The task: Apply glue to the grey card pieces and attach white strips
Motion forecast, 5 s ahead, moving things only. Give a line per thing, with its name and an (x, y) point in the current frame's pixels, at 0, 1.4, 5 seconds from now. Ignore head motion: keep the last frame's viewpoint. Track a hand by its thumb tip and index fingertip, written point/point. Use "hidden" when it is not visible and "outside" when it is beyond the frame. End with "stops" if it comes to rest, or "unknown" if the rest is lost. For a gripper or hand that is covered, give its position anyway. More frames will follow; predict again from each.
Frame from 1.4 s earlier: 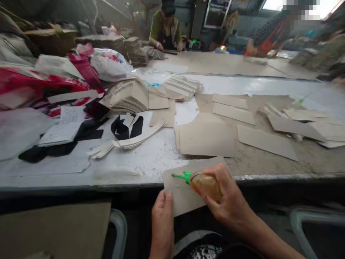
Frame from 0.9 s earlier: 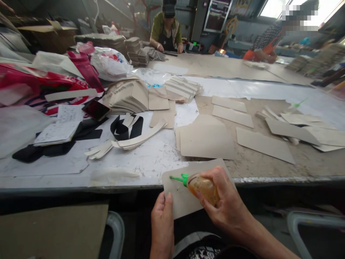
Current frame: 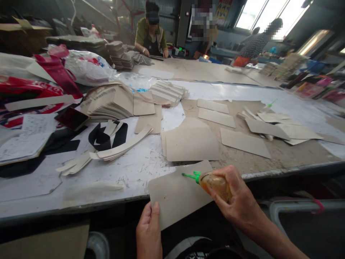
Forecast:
grey card piece: (181, 193) (180, 193) (173, 200)
left hand: (157, 202)/(158, 198) (158, 202)/(160, 199) (132, 223)/(137, 210)

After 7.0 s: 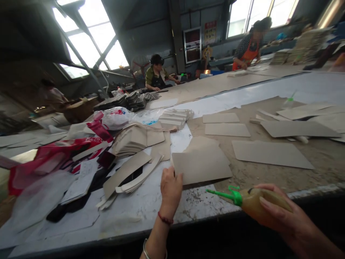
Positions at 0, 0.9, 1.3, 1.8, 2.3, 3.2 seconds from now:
glue bottle with green nozzle: (263, 205) (221, 216) (207, 217) (204, 225) (197, 226) (199, 232)
grey card piece: (202, 164) (197, 203) (192, 206) stops
left hand: (180, 172)/(178, 175) (185, 226)/(189, 226) (177, 227)/(183, 229) stops
right hand: (258, 196)/(255, 189) (218, 218)/(219, 204) (205, 220)/(204, 206) (202, 228)/(199, 214) (198, 227)/(192, 216) (202, 234)/(192, 224)

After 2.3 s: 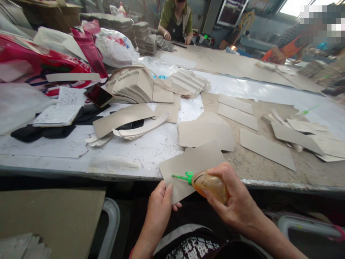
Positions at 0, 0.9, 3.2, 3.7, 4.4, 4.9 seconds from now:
glue bottle with green nozzle: (210, 186) (211, 191) (244, 183) (248, 180) (245, 174) (197, 179)
grey card piece: (191, 169) (192, 170) hidden hidden (184, 184) (174, 186)
right hand: (209, 188)/(207, 178) (212, 194)/(207, 184) (240, 183)/(243, 176) (243, 181)/(246, 174) (241, 173)/(246, 166) (195, 181)/(198, 169)

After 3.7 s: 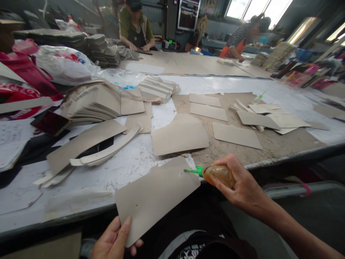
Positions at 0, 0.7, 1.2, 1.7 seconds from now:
glue bottle with green nozzle: (218, 176) (214, 171) (168, 191) (157, 199)
grey card piece: hidden (161, 199) (154, 203) (154, 202)
right hand: (214, 177)/(215, 170) (209, 171)/(214, 162) (167, 194)/(168, 180) (158, 201)/(152, 192)

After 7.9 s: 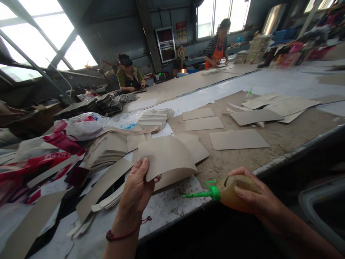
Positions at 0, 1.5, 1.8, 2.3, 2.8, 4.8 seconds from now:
glue bottle with green nozzle: (238, 193) (189, 213) (182, 214) (186, 216) (185, 221) (212, 186)
pair of overlapping grey card pieces: (166, 162) (167, 198) (167, 197) (168, 197) (169, 198) hidden
left hand: (152, 159)/(149, 158) (158, 229)/(165, 221) stops
right hand: (235, 187)/(232, 178) (188, 215)/(185, 203) (183, 217)/(177, 206) (188, 217)/(180, 210) (186, 223)/(179, 215) (211, 188)/(208, 179)

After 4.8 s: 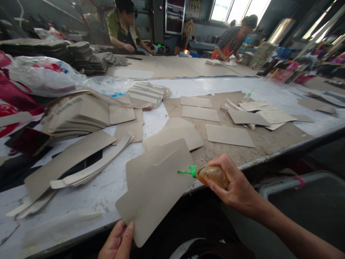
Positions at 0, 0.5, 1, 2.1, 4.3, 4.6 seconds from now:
glue bottle with green nozzle: (212, 176) (217, 176) (219, 169) (167, 201) (210, 165) (200, 173)
right hand: (209, 178)/(209, 169) (214, 178)/(214, 169) (214, 169)/(219, 160) (168, 202)/(163, 193) (208, 166)/(210, 158) (200, 174)/(201, 166)

